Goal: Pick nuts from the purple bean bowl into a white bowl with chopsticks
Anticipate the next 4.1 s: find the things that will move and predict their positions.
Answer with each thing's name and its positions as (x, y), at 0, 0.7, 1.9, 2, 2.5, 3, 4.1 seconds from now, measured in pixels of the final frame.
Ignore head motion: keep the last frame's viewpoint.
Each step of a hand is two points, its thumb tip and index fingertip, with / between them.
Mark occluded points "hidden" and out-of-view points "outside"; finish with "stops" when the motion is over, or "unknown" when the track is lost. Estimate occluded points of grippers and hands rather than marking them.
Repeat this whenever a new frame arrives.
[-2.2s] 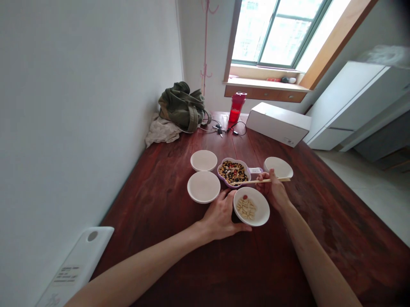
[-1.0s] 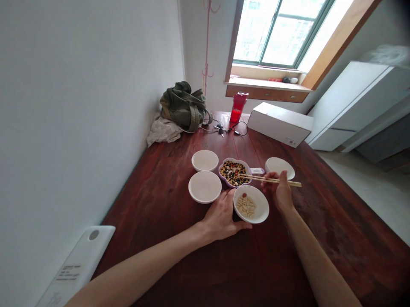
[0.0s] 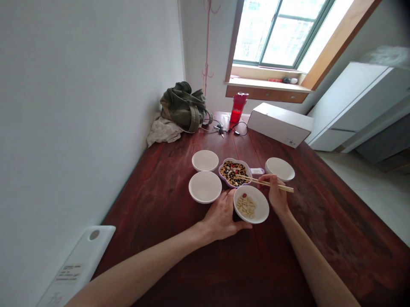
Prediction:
wooden chopsticks: (265, 183) (277, 184) (264, 182) (264, 182) (271, 182) (276, 184) (266, 180)
red-skinned peanut: hidden hidden hidden hidden (239, 173) (248, 182) (239, 199)
right hand: (274, 176)/(260, 181) (295, 173)/(282, 185) (278, 176)/(261, 181) (276, 177)/(261, 181) (289, 176)/(269, 181) (296, 173)/(282, 184) (281, 174)/(264, 179)

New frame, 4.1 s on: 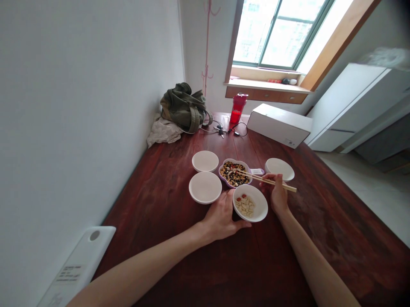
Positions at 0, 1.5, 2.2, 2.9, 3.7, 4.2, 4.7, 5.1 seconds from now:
right hand: (280, 174)/(264, 179) (275, 173)/(261, 180) (277, 174)/(263, 181) (275, 174)/(261, 181) (278, 175)/(262, 180) (266, 176)/(259, 181) (265, 176)/(259, 181) (271, 175)/(265, 179)

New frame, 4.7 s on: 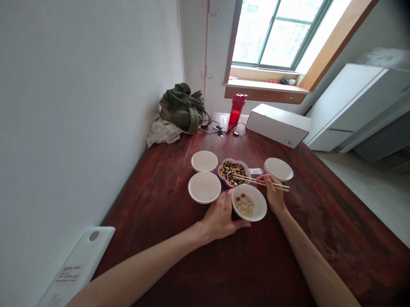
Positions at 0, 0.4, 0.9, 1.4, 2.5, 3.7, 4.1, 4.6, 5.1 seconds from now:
wooden chopsticks: (261, 182) (263, 180) (273, 185) (267, 183) (263, 183) (262, 182) (262, 182) (263, 183) (272, 185)
right hand: (264, 176)/(258, 180) (270, 174)/(264, 179) (283, 175)/(280, 182) (283, 172)/(267, 181) (273, 172)/(261, 182) (275, 173)/(258, 181) (275, 173)/(258, 181) (276, 173)/(260, 183) (291, 172)/(276, 185)

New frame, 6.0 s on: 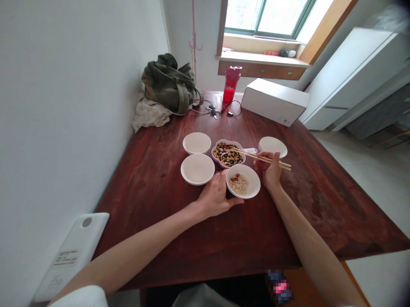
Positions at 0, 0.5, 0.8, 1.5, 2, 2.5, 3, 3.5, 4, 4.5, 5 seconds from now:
right hand: (278, 152)/(259, 157) (264, 156)/(251, 159) (261, 156)/(249, 159) (273, 152)/(257, 157) (271, 152)/(254, 157) (273, 152)/(255, 157) (265, 151)/(251, 157) (268, 151)/(254, 156) (275, 149)/(261, 156) (285, 148)/(268, 162) (283, 149)/(262, 157)

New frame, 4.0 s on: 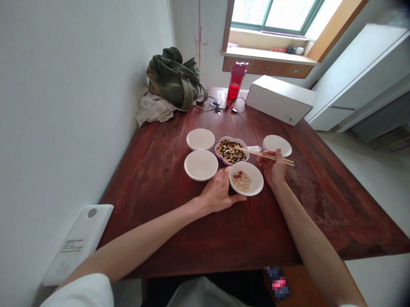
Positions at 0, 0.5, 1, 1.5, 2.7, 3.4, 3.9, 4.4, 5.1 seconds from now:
wooden chopsticks: (265, 156) (268, 162) (265, 157) (257, 158) (257, 158) (268, 158) stops
right hand: (279, 147)/(265, 154) (290, 146)/(272, 161) (288, 147)/(266, 155) (268, 149)/(255, 156) (264, 151)/(252, 158) (285, 147)/(274, 158) (285, 148)/(267, 156) (275, 148)/(258, 155) (280, 149)/(262, 155)

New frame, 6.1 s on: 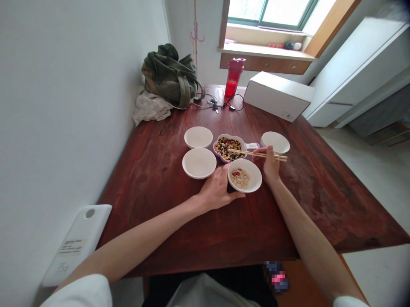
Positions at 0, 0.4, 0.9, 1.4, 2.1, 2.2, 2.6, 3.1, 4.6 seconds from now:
right hand: (271, 145)/(255, 153) (280, 143)/(263, 151) (284, 142)/(274, 155) (277, 145)/(259, 156) (272, 148)/(255, 156) (274, 147)/(256, 156) (282, 146)/(260, 155) (281, 145)/(259, 154) (266, 149)/(251, 156)

